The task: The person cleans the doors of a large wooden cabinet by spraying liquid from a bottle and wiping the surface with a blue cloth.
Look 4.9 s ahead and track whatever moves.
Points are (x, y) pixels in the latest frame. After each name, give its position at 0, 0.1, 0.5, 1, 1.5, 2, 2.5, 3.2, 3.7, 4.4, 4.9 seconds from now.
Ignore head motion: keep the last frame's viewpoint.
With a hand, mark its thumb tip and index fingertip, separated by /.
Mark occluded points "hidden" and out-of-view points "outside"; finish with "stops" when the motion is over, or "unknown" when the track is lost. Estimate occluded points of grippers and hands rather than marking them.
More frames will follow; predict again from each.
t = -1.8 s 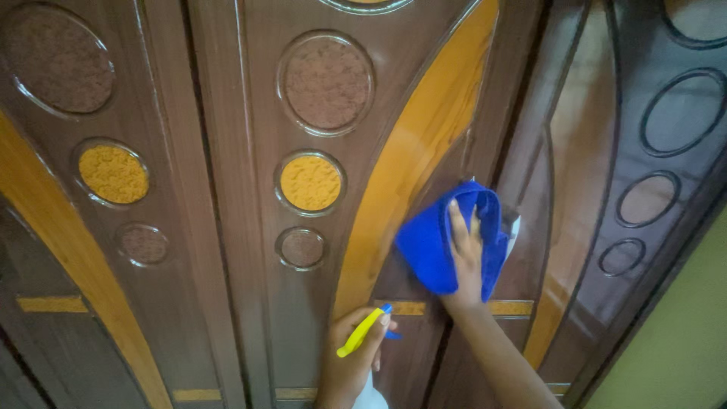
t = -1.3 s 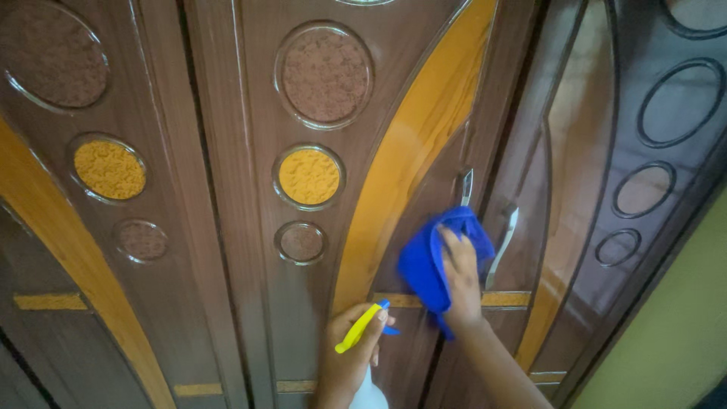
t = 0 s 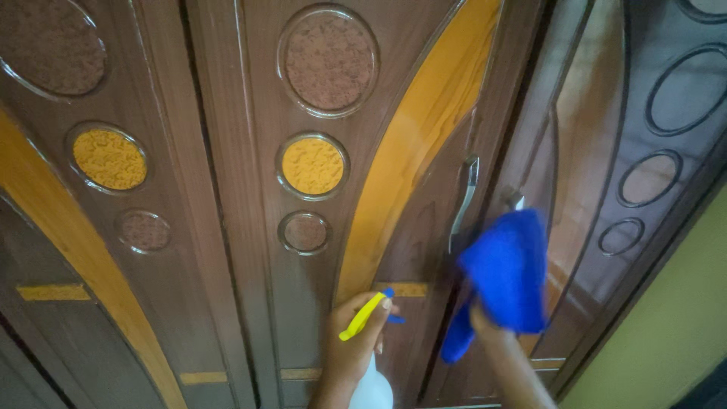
blue cloth: (505, 273) (535, 257) (516, 216) (506, 234) (491, 271) (485, 278) (473, 340) (441, 373) (385, 398) outside outside
spray bottle with yellow head: (369, 361) (370, 360) (381, 348) (383, 348) (378, 350) (364, 358) (333, 389) outside outside outside outside
left hand: (384, 303)/(392, 306) (387, 299)/(396, 306) (398, 287)/(406, 294) (403, 291)/(409, 294) (399, 292)/(406, 296) (383, 294)/(392, 297) (352, 321)/(363, 323) (263, 349)/(276, 345) outside/(204, 408) outside outside
right hand: (478, 263)/(501, 237) (500, 251)/(528, 226) (497, 220)/(515, 187) (496, 235)/(527, 205) (481, 271)/(506, 244) (471, 277)/(505, 251) (466, 331)/(473, 311) (460, 346)/(443, 332) (408, 372)/(389, 357) outside outside

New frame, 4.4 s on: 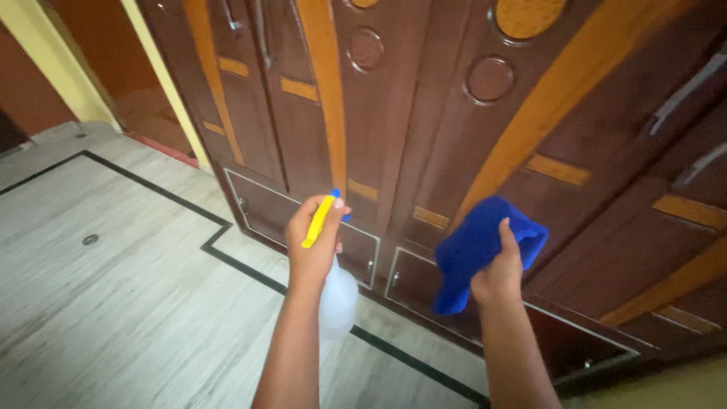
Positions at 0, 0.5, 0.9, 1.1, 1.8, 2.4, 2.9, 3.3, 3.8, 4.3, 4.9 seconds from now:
blue cloth: (483, 244) (381, 232) (293, 242) (261, 237) (169, 192) (142, 164) (105, 112) (77, 83) (72, 47) (87, 19) (101, 9)
spray bottle with yellow head: (336, 269) (234, 304) (144, 328) (96, 343) (5, 301) outside outside outside outside (7, 46) (18, 22)
left hand: (338, 201)/(340, 203) (226, 231)/(235, 236) (126, 257)/(141, 256) (73, 270)/(89, 269) outside outside outside outside outside outside outside/(9, 0)
right hand: (506, 220)/(484, 211) (404, 199)/(380, 196) (322, 208)/(295, 202) (289, 200)/(261, 197) (182, 153)/(160, 156) (155, 129)/(137, 132) (115, 80)/(98, 85) (87, 54)/(72, 57) (84, 21)/(65, 23) outside outside

